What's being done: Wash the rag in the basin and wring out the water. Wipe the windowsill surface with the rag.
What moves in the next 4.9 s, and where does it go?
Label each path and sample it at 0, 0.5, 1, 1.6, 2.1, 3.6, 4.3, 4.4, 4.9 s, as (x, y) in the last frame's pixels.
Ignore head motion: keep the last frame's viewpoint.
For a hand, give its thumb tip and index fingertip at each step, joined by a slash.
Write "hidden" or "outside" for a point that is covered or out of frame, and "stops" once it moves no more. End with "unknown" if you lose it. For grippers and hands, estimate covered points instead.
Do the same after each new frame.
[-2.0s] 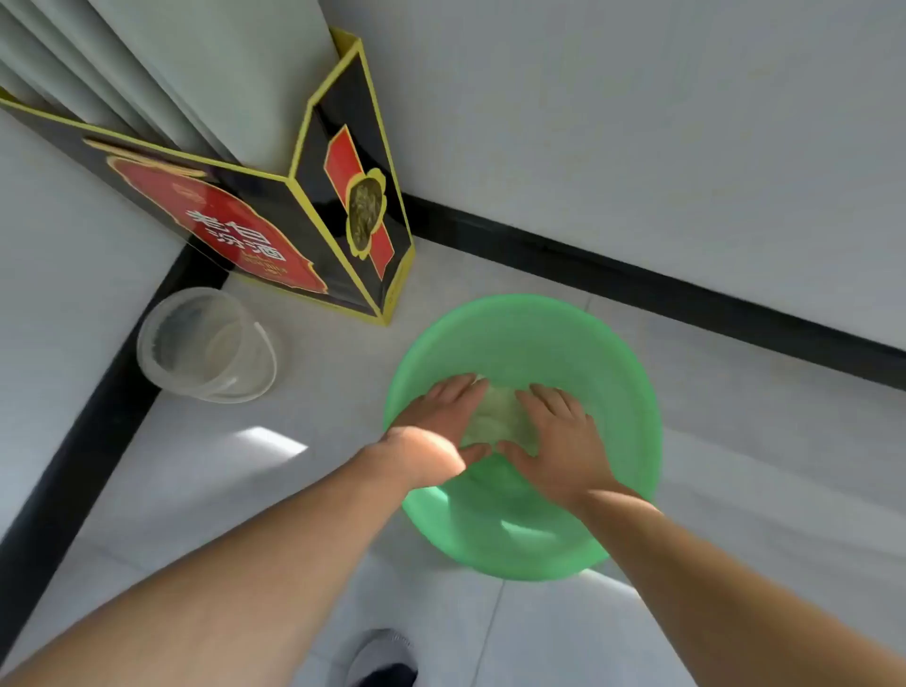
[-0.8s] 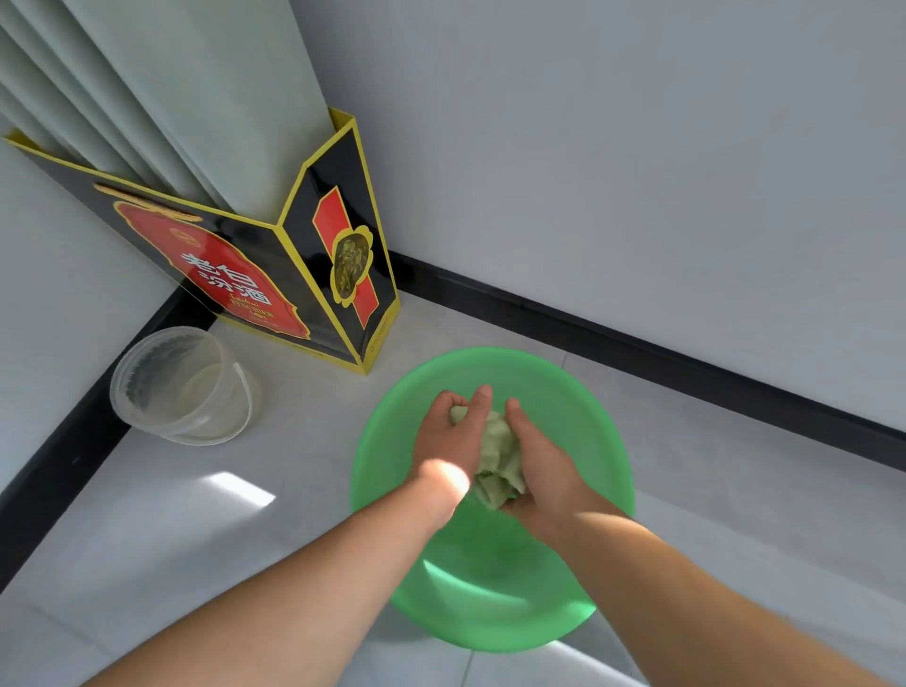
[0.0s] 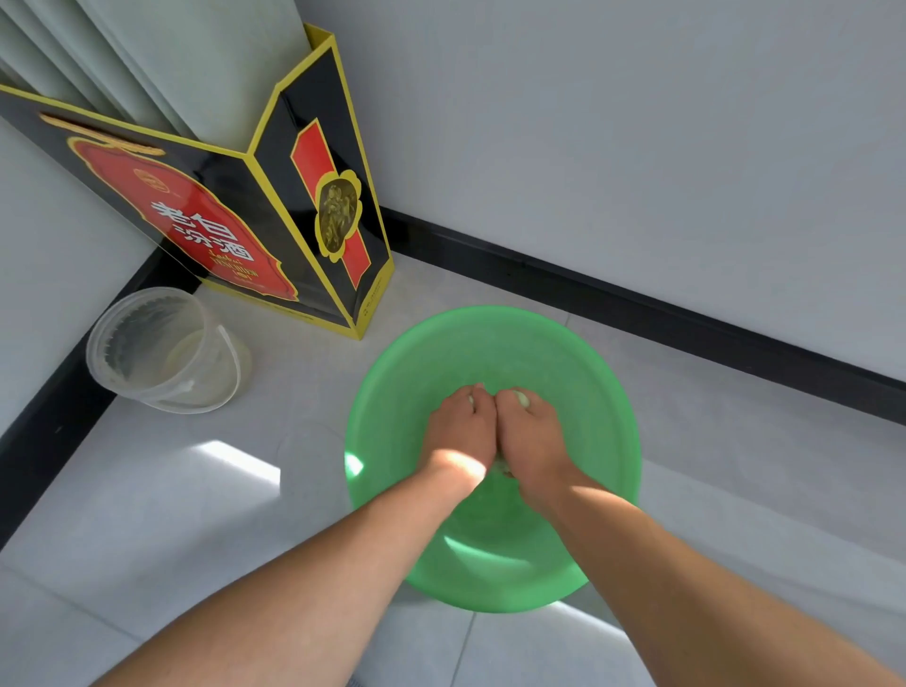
light green rag: (501, 432) (490, 412) (488, 456) (486, 409) (479, 396) hidden hidden hidden hidden
left hand: (475, 386)/(484, 416) (479, 359)/(476, 388) (461, 393)/(471, 424) (477, 375)/(456, 378) (482, 364)/(423, 358) unknown
right hand: (497, 408)/(501, 419) (491, 355)/(471, 382) (475, 401)/(468, 414) (498, 374)/(495, 386) (491, 371)/(501, 341) unknown

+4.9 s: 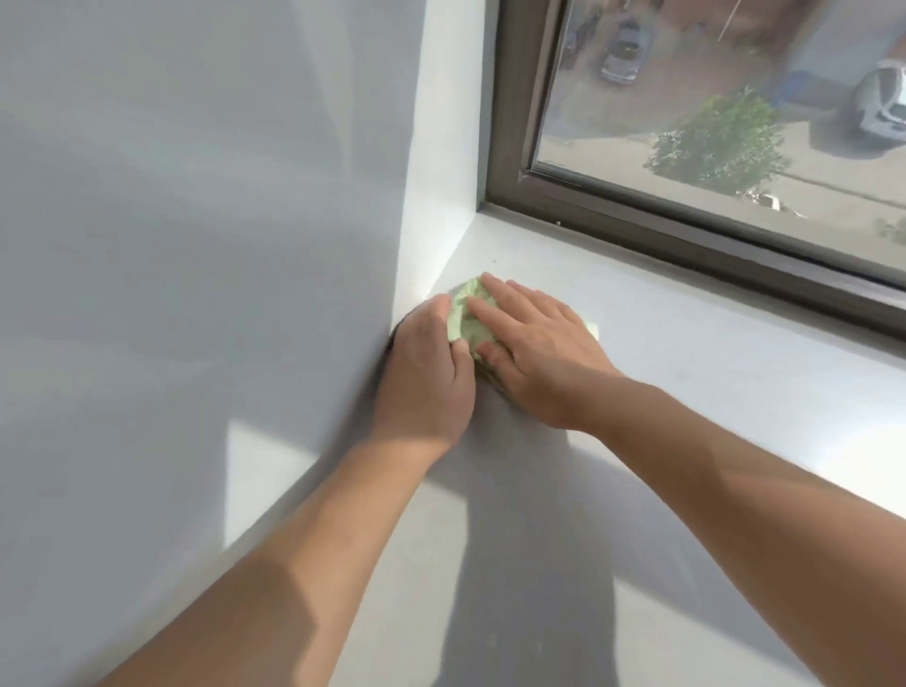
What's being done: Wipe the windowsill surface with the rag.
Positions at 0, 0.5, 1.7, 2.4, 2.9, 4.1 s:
light green rag: (488, 317) (492, 265) (566, 292) (509, 295) (508, 394) (401, 467)
left hand: (451, 341)/(441, 302) (477, 379)/(446, 329) (449, 455)/(419, 395) (393, 545)/(357, 468) (394, 541)/(366, 471) outside
right hand: (480, 339)/(469, 292) (487, 294)/(466, 258) (533, 312)/(528, 265) (477, 317)/(464, 271) (475, 430)/(465, 368) (377, 515)/(346, 453)

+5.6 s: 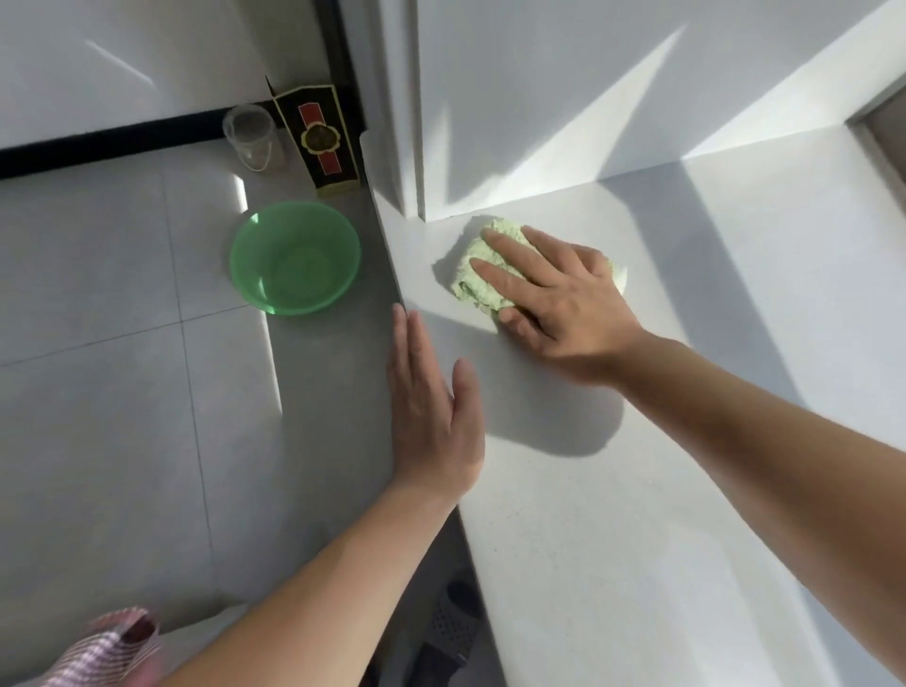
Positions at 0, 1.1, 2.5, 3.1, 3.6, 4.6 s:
light green rag: (517, 269) (574, 340) outside (878, 342) outside (716, 363)
left hand: (458, 362)/(407, 313) (471, 360)/(436, 307) (769, 299)/(779, 263) (704, 306)/(735, 263) (713, 295)/(740, 253) (626, 312)/(642, 271)
right hand: (501, 304)/(476, 262) (565, 380)/(544, 327) (874, 313)/outside (834, 340)/(863, 311) (877, 368)/outside (659, 354)/(707, 329)

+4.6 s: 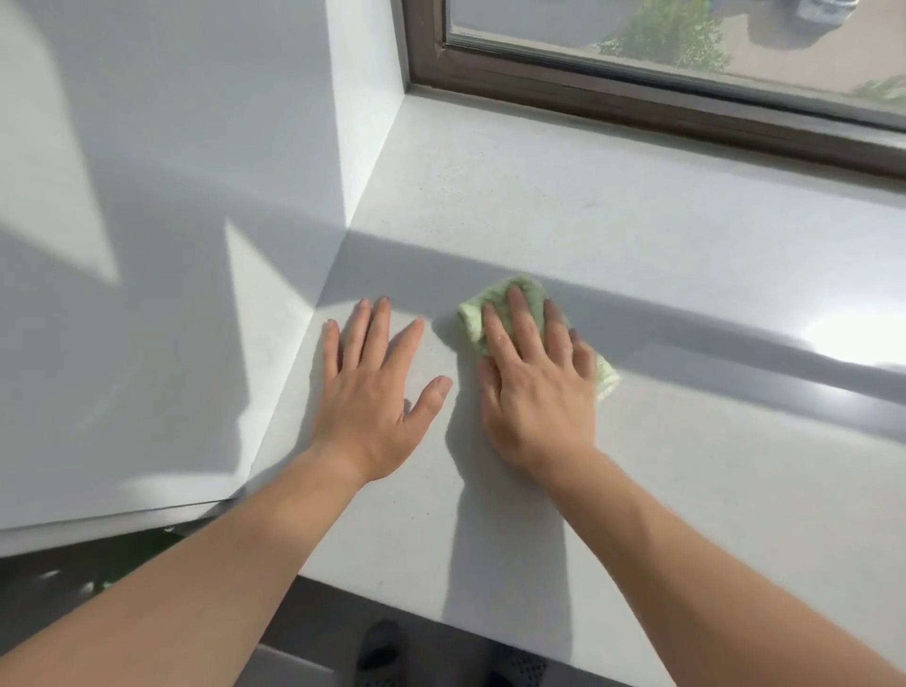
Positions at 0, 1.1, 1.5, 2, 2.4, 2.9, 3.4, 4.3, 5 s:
light green rag: (524, 326) (539, 408) (564, 452) (612, 466) (661, 402) (651, 349) (724, 255) (681, 152) (788, 165)
left hand: (440, 374)/(416, 321) (404, 395)/(416, 351) (403, 395)/(416, 354) (513, 394)/(512, 347) (546, 370)/(535, 318) (558, 355)/(543, 297) (590, 327)/(567, 308) (635, 248)/(614, 201) (642, 236)/(628, 188)
right hand: (490, 362)/(494, 310) (500, 442)/(508, 384) (519, 480)/(535, 421) (570, 494)/(582, 435) (621, 432)/(630, 375) (629, 385)/(615, 337) (698, 275)/(694, 233) (657, 168)/(653, 136) (765, 180)/(770, 142)

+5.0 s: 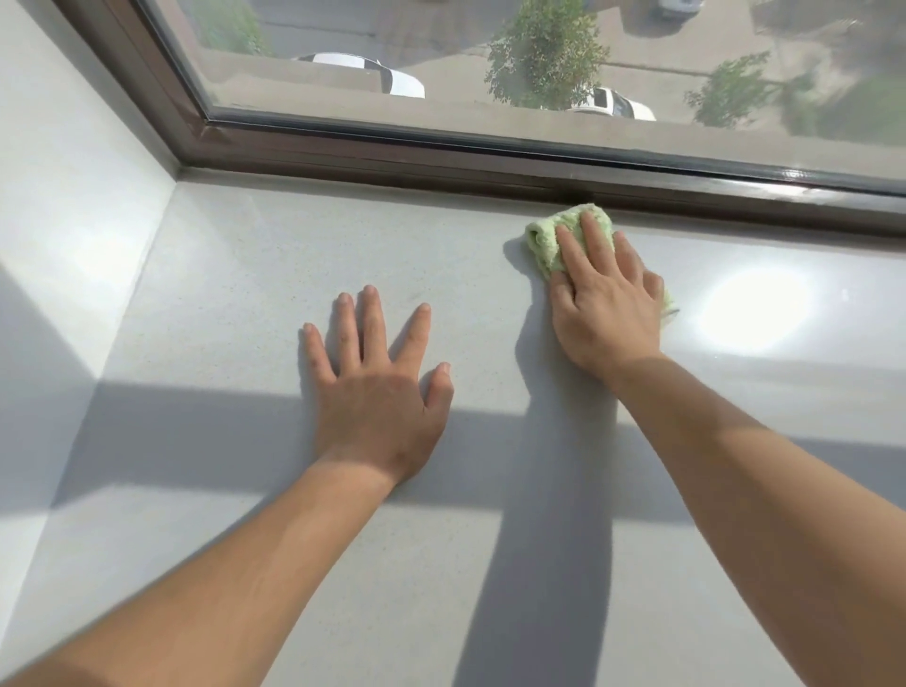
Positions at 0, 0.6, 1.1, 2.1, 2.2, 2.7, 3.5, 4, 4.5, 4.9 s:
light green rag: (583, 252) (560, 328) (607, 348) (550, 617) (574, 615) (619, 686) outside (684, 595) (671, 426) (651, 375)
left hand: (435, 363)/(417, 301) (420, 357)/(403, 300) (451, 507)/(426, 433) (465, 507)/(452, 446) (460, 511)/(451, 457) outside/(468, 587) (515, 607)/(497, 546) (548, 484)/(528, 420) (558, 482)/(532, 413) (557, 470)/(528, 413)
right hand: (563, 271)/(565, 226) (545, 369)/(529, 316) (585, 379)/(576, 327) (519, 679)/(510, 601) (555, 669)/(540, 595) outside/(586, 653) outside/(663, 643) (642, 643)/(627, 565) (654, 457)/(631, 403) (637, 404)/(610, 354)

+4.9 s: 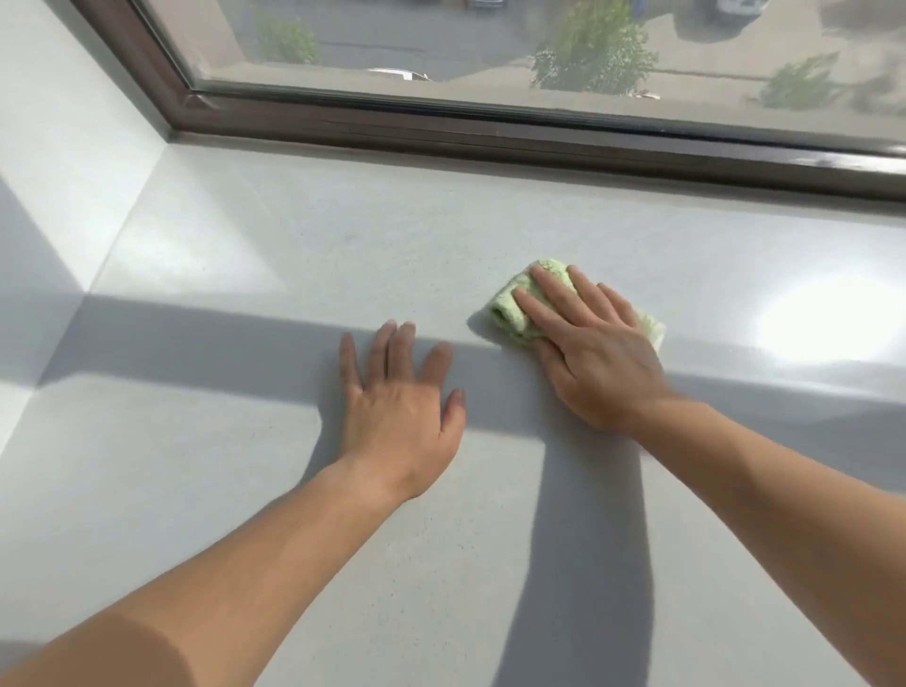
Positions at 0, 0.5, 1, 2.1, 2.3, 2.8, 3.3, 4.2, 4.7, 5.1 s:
light green rag: (559, 306) (575, 203) (675, 198) (683, 302) (655, 355) (635, 452) (625, 587) outside (825, 639) (796, 558)
left hand: (454, 387)/(440, 340) (492, 297)/(470, 242) (496, 288)/(480, 233) (514, 330)/(500, 295) (537, 444)/(521, 378) (547, 431)/(535, 380) (548, 440)/(537, 384) (521, 612)/(513, 518) (555, 594)/(542, 512) (612, 483)/(591, 412)
right hand: (542, 332)/(524, 288) (552, 219)/(550, 188) (651, 202)/(659, 168) (660, 329)/(650, 283) (623, 389)/(621, 335) (606, 494)/(596, 436) (606, 647)/(582, 573) outside (780, 671)/(782, 586) (762, 595)/(750, 522)

